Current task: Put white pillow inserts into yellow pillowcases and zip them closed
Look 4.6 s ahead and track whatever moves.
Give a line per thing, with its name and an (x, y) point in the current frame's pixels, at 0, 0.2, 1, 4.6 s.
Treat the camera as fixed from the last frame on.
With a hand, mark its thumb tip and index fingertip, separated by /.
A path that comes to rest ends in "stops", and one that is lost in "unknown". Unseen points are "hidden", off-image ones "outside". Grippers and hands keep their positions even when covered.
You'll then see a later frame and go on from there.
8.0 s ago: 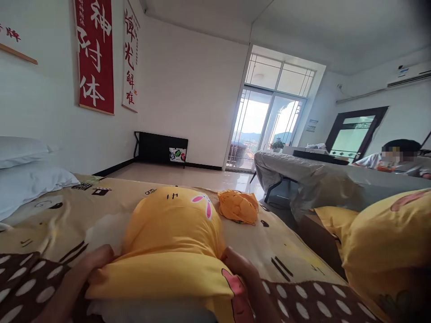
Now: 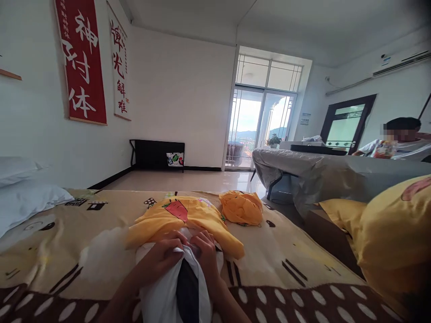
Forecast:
white pillow insert with dark panel: (178, 283) (175, 278) (174, 268) (182, 289)
left hand: (186, 251)/(185, 258) (171, 238)/(170, 247) (153, 228)/(153, 234) (181, 262)/(183, 270)
right hand: (188, 239)/(190, 250) (193, 250)/(186, 248) (145, 318)/outside (180, 294)/(180, 287)

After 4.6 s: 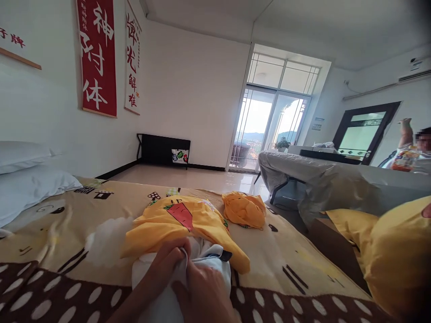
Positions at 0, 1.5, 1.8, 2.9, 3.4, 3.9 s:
yellow pillowcase with carrot and rabbit print: (182, 224) (182, 224) (182, 224) (182, 206) (181, 211) (183, 229)
white pillow insert with dark panel: (183, 283) (179, 284) (176, 278) (228, 250) (200, 256) (188, 275)
left hand: (184, 256)/(185, 264) (184, 236)/(186, 242) (173, 241)/(183, 233) (175, 243)/(186, 236) (171, 227)/(172, 231) (153, 250)/(157, 251)
right hand: (181, 288)/(181, 280) (181, 280)/(183, 276) (180, 258)/(177, 262) unknown

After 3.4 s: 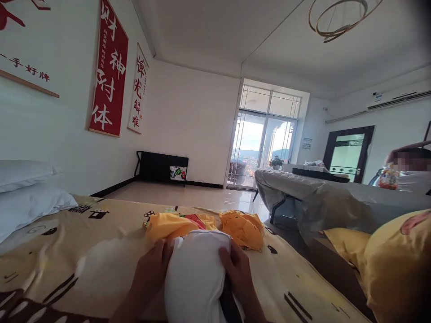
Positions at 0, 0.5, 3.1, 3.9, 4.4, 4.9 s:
yellow pillowcase with carrot and rabbit print: (182, 224) (180, 246) (184, 242) (196, 242) (186, 247) (179, 244)
white pillow insert with dark panel: (197, 276) (184, 300) hidden (245, 286) (221, 308) (205, 298)
left hand: (169, 246)/(169, 250) (149, 272)/(152, 275) (182, 286)/(190, 285) (183, 285)/(192, 280) (165, 264)/(163, 258) (143, 293)/(146, 293)
right hand: (219, 248)/(217, 252) (159, 304)/(160, 307) unknown

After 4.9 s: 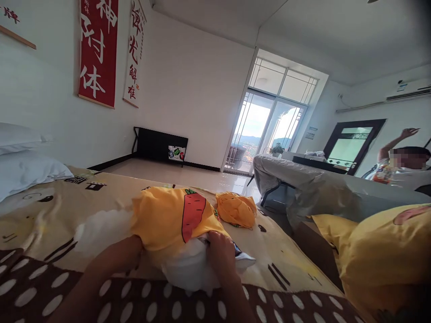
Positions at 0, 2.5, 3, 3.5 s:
yellow pillowcase with carrot and rabbit print: (176, 218) (146, 235) (138, 229) (138, 229)
white pillow insert with dark panel: (199, 265) hidden (149, 290) (152, 295)
left hand: (140, 258)/(143, 258) (117, 199)/(111, 206) (117, 205)/(121, 201) (167, 263)/(175, 246)

